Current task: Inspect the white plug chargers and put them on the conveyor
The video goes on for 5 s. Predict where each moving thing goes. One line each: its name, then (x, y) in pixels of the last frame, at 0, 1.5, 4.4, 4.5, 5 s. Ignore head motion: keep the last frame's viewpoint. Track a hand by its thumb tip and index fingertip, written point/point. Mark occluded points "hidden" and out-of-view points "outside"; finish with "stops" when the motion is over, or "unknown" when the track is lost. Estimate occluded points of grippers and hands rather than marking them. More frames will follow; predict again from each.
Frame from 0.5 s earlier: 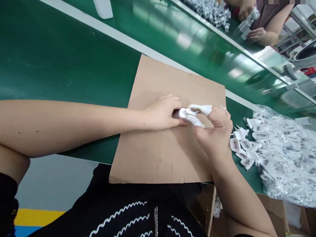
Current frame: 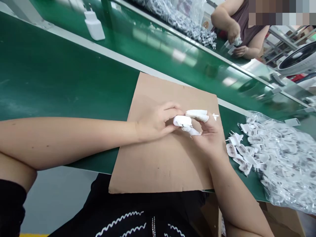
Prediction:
white plug charger: (183, 122) (165, 67) outside stops
left hand: (180, 123)/(186, 118) (170, 82)/(166, 72) (187, 125)/(184, 120) (186, 123)/(181, 122) (187, 121)/(180, 125)

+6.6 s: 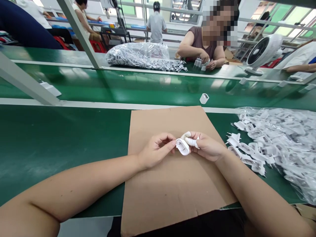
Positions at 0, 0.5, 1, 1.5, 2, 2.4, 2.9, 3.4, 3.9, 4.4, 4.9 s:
white two-pin plug cap: (183, 147) (175, 132) (177, 136) (177, 136) (177, 137) (180, 131) (186, 125) (188, 125) (178, 143) stops
white charger body: (204, 98) (204, 98) (204, 98) (204, 98) (204, 98) (204, 98) (162, 95) (181, 141) (175, 145) stops
left hand: (179, 142)/(178, 146) (171, 129)/(168, 135) (171, 134)/(170, 142) (171, 135)/(172, 143) (176, 137)/(172, 144) (173, 128)/(173, 138) (169, 94)/(161, 93) (181, 144)/(179, 141) (182, 151)/(180, 146) stops
right hand: (184, 140)/(182, 143) (180, 141)/(178, 125) (180, 141)/(177, 131) (181, 141)/(178, 130) (181, 142)/(178, 130) (182, 138)/(176, 133) (189, 130)/(184, 126) (191, 130)/(187, 127) (187, 144)/(180, 138) (183, 142)/(177, 140) (183, 143)/(178, 140)

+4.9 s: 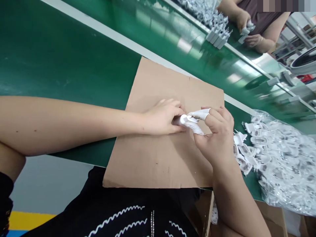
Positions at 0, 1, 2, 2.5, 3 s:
white two-pin plug cap: (185, 120) (192, 128) (187, 102) (192, 110) (176, 77)
white charger body: (179, 120) (194, 121) (189, 111) (190, 124) (176, 88)
left hand: (186, 129)/(184, 124) (186, 123)/(196, 120) (191, 122)/(189, 116) (194, 134)/(187, 127) (184, 91)/(181, 88)
right hand: (192, 122)/(189, 117) (189, 126)/(196, 110) (197, 122)/(201, 108) unknown

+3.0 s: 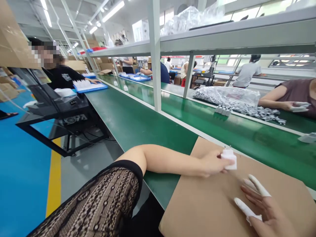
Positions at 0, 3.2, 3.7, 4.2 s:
right hand: (246, 204)/(253, 178) (236, 191)/(238, 175) (235, 191)/(238, 174) (240, 193)/(242, 178)

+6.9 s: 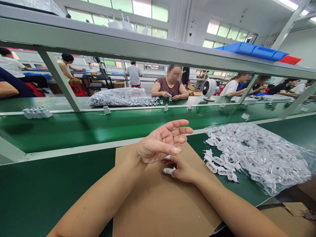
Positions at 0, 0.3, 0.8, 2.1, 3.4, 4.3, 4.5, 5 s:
white charger body: (213, 122) (213, 122) (213, 122) hidden (170, 169) (170, 167) stops
white two-pin plug cap: hidden hidden hidden (199, 141) (164, 167) (164, 168) (164, 166) (168, 172)
right hand: (165, 170)/(159, 162) (165, 171)/(160, 162) (166, 171)/(159, 160) (200, 145)/(196, 139) (168, 165)/(164, 161) (168, 165)/(164, 162) (166, 163)/(163, 160) (167, 173)/(164, 150)

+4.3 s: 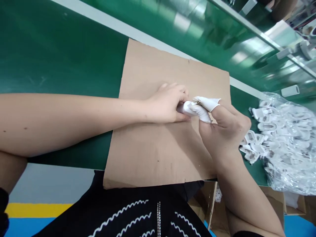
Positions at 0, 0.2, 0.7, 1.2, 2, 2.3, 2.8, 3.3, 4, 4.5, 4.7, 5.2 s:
white charger body: (183, 109) (185, 108) (202, 109) (205, 111) (200, 108) (200, 111) (190, 114) (223, 109) outside outside hidden hidden
white two-pin plug cap: (190, 107) (193, 107) (204, 117) (203, 121) (208, 95) (209, 95) (196, 98) (242, 92) outside hidden hidden hidden
white two-pin plug cap: hidden hidden (242, 125) (242, 125) (242, 125) (242, 125) (242, 125) (242, 125) (245, 108) (214, 100) (211, 98) (208, 103)
white charger body: (290, 91) (290, 91) (290, 91) (290, 91) (290, 91) (290, 91) (290, 91) (290, 91) (290, 91) (290, 91) (290, 91) (204, 52)
left hand: (191, 120)/(185, 112) (192, 119)/(186, 112) (193, 106)/(203, 102) (196, 111)/(209, 104) (194, 122)/(190, 111) (194, 123)/(191, 113) (201, 106)/(182, 111) (206, 108)/(195, 106) (161, 11)/(153, 5) (159, 5)/outside (201, 25)/(204, 4) (225, 56)/(222, 50)
right hand: (198, 107)/(195, 100) (198, 103)/(196, 96) (190, 115)/(209, 81) (191, 117)/(210, 83) (191, 112)/(192, 96) (192, 111)/(190, 97) (184, 117)/(189, 124) (200, 107)/(200, 101) (241, 117)/(239, 98) (206, 103)/(204, 92) (202, 102)/(198, 94) (199, 108)/(199, 103)

